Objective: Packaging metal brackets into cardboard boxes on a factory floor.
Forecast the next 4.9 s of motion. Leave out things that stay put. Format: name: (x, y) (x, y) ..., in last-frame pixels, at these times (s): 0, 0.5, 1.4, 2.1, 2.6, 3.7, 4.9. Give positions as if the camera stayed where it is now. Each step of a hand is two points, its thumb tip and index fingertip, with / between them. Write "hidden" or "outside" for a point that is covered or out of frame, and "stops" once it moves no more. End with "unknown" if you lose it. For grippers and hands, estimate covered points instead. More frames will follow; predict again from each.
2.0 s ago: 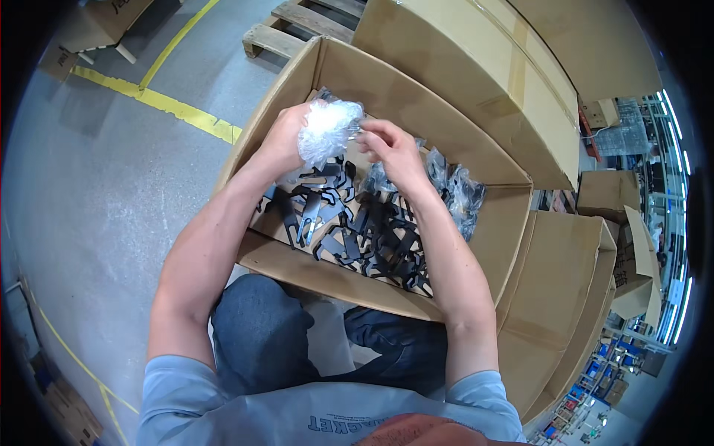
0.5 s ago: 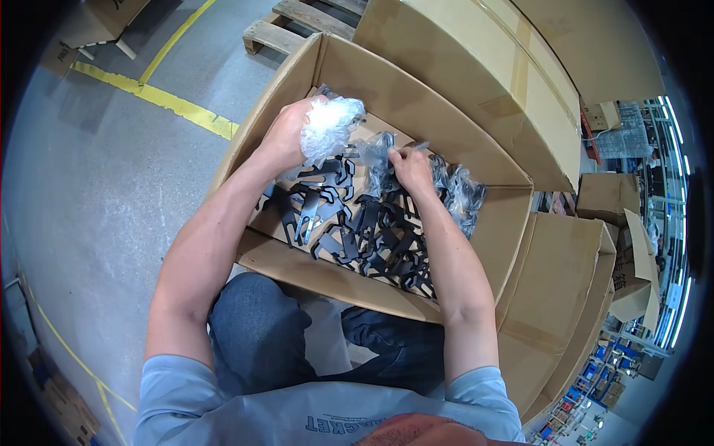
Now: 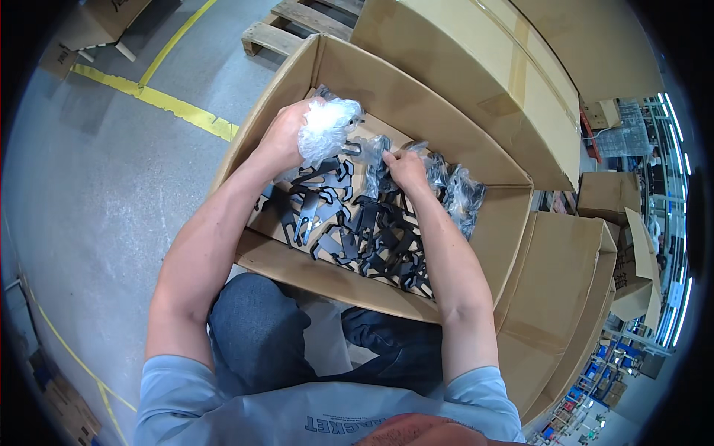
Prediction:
bundle of crumpled clear plastic bags: (326, 129) (326, 127) (326, 123) (326, 118) (331, 129) (275, 91) (324, 112)
small clear plastic bag: (375, 154) (369, 147) (353, 122) hidden hidden hidden hidden
small clear plastic bag: hidden (379, 180) (379, 180) (378, 176) (381, 150) (316, 89) hidden
small clear plastic bag: hidden hidden hidden hidden hidden (342, 126) (375, 130)
right hand: (389, 157)/(393, 161) (395, 148)/(392, 155) (372, 130)/(366, 132) (382, 159)/(385, 158) (393, 124)/(388, 130) (357, 127)/(357, 125) (391, 100)/(390, 102)

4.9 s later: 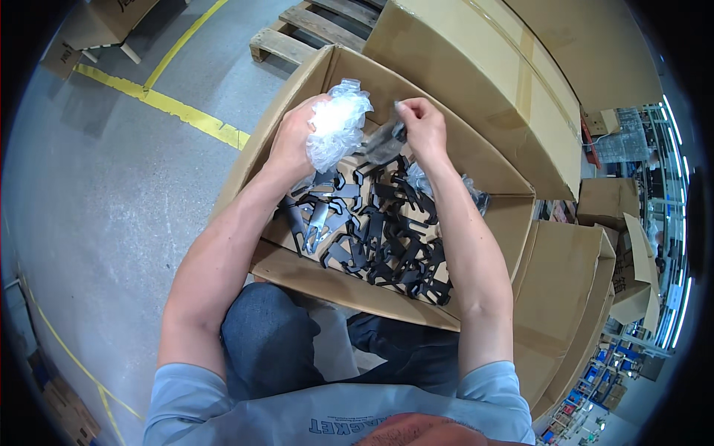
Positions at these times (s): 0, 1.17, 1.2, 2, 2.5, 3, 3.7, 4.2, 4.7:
bundle of crumpled clear plastic bags: (337, 124) (348, 151) (348, 151) (341, 147) (344, 148) (345, 146) (347, 149) (345, 149) (355, 164)
small clear plastic bag: (421, 177) (421, 177) (421, 177) (438, 184) (425, 180) (419, 180) (432, 176) (446, 169) (401, 147)
left hand: (346, 135)/(345, 114) (350, 156)/(354, 141) (349, 156)/(353, 142) (346, 152)/(348, 138) (348, 153)/(349, 140) (347, 155)/(348, 142) (348, 155)/(350, 142) (348, 155)/(349, 142) (367, 162)/(377, 135)
right hand: (400, 112)/(399, 114) (453, 176)/(453, 174) (452, 176)/(452, 175) (458, 189)/(459, 193) (436, 173)/(436, 169) (429, 167)/(430, 162) (451, 161)/(453, 161) (472, 156)/(474, 157) (403, 162)/(400, 159)

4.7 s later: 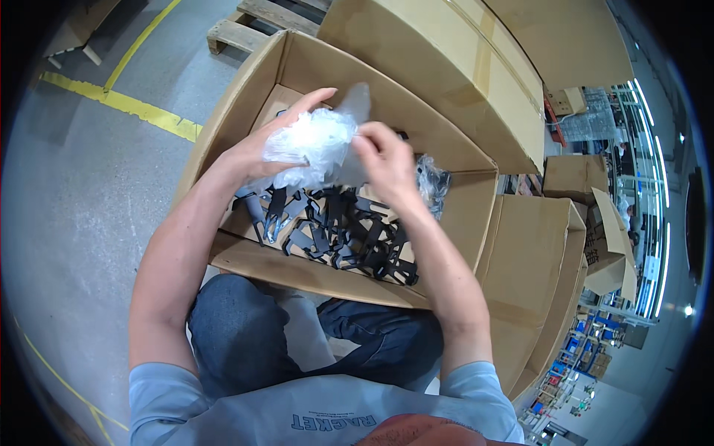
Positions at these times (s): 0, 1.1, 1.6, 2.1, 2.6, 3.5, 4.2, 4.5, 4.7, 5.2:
bundle of crumpled clear plastic bags: (310, 146) (298, 124) (300, 125) (292, 124) (292, 130) (296, 132) stops
small clear plastic bag: (431, 176) (431, 176) (431, 176) (423, 176) (416, 172) (416, 165) (420, 166) (403, 160) stops
left hand: (323, 144)/(332, 117) (306, 123)/(309, 109) (305, 125)/(307, 112) (301, 128)/(306, 105) (302, 128)/(305, 112) (301, 133)/(304, 122) (303, 135)/(306, 120) (302, 139)/(307, 120) (303, 143)/(308, 123) (298, 142)/(301, 124)
right hand: (360, 142)/(357, 140) (373, 184)/(381, 168) (391, 172)/(396, 167) (434, 178)/(436, 175) (432, 177)/(437, 179) (437, 177)/(437, 182) (448, 164)/(449, 160) (408, 156)/(408, 148) (407, 153)/(408, 147) (413, 156)/(412, 151)

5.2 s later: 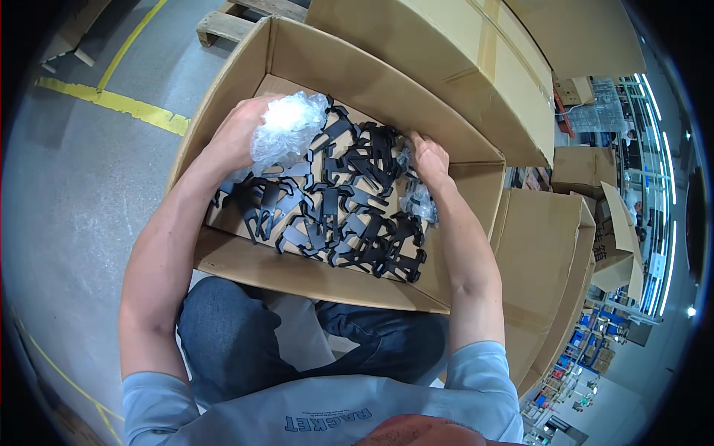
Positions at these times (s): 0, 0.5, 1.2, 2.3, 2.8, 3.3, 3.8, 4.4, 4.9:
small clear plastic bag: (405, 154) (414, 158) (415, 165) (314, 136) hidden hidden hidden hidden hidden
small clear plastic bag: (418, 201) (418, 201) (418, 201) (418, 201) (423, 202) (415, 197) (438, 207) (450, 204) (454, 209)
right hand: (417, 145)/(416, 141) (428, 146)/(427, 141) (429, 149)/(432, 146) (315, 119)/(307, 108) (443, 200)/(448, 196) (434, 202)/(433, 206) (462, 207)/(465, 214) (469, 210)/(475, 208) (478, 211)/(480, 212)

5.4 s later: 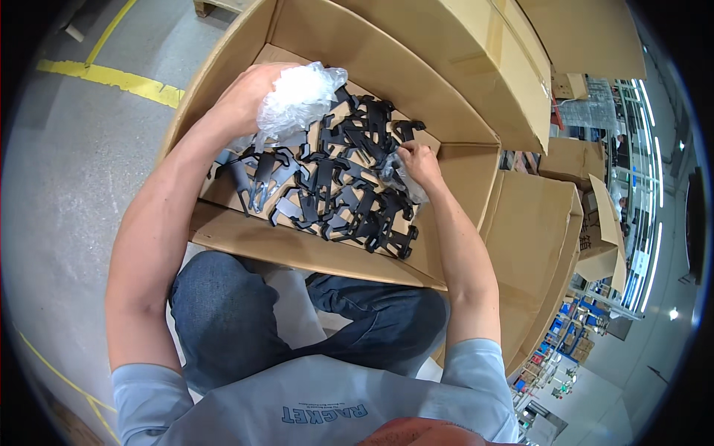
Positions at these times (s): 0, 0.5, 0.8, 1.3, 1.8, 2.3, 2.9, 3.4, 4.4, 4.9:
bundle of crumpled clear plastic bags: (298, 100) (296, 102) (295, 99) (293, 100) (301, 119) (376, 206) (324, 129) (341, 191) (339, 158) (382, 161)
small clear plastic bag: (414, 187) (417, 189) (423, 188) (442, 181) (453, 203) (433, 225) (405, 255) (472, 273) stops
small clear plastic bag: (392, 167) (397, 171) (408, 163) (425, 159) (449, 152) (410, 213) (392, 135) hidden hidden hidden
left hand: (300, 100)/(301, 88) (298, 102)/(299, 90) (297, 101)/(298, 89) (296, 98)/(294, 89) (312, 120)/(322, 105) (372, 194)/(379, 155) (323, 114)/(334, 96) (354, 173)/(371, 169) (339, 127)/(349, 116) (374, 156)/(392, 161)
right hand: (403, 149)/(405, 150) (411, 152)/(412, 157) (434, 156)/(432, 161) (473, 160)/(467, 163) (473, 177)/(467, 176) (438, 213)/(438, 202) (393, 200)/(396, 182) (338, 227)/(376, 167) (357, 230)/(382, 187) (390, 187)/(390, 158)

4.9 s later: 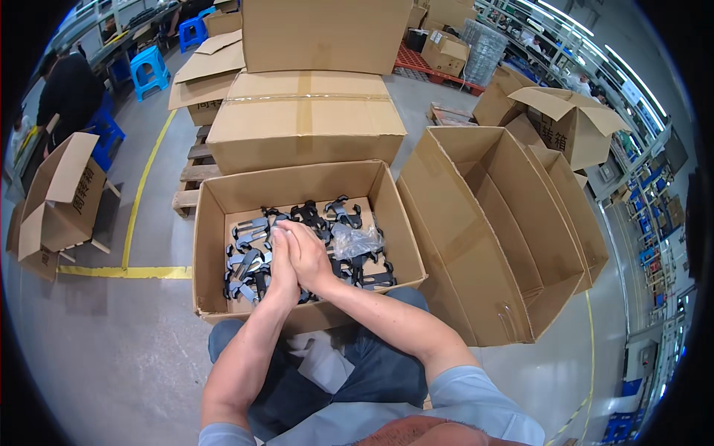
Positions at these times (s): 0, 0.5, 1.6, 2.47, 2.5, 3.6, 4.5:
bundle of crumpled clear plastic bags: (279, 232) (262, 241) (267, 233) (286, 251) (286, 254) (295, 254) (311, 251)
small clear plastic bag: (356, 241) (356, 241) (344, 242) (309, 223) (302, 223) (329, 228) (322, 237)
left hand: (275, 233)/(297, 230) (245, 220)/(261, 222) (257, 209)/(269, 212) (287, 217)/(297, 239) (289, 219)/(299, 240) (311, 249)/(313, 250) (319, 256)/(323, 247)
right hand: (283, 240)/(277, 228) (267, 264)/(264, 233) (352, 246)/(350, 243) (326, 232)/(321, 214) (324, 234)/(320, 215) (352, 207)/(335, 217) (328, 236)/(328, 235)

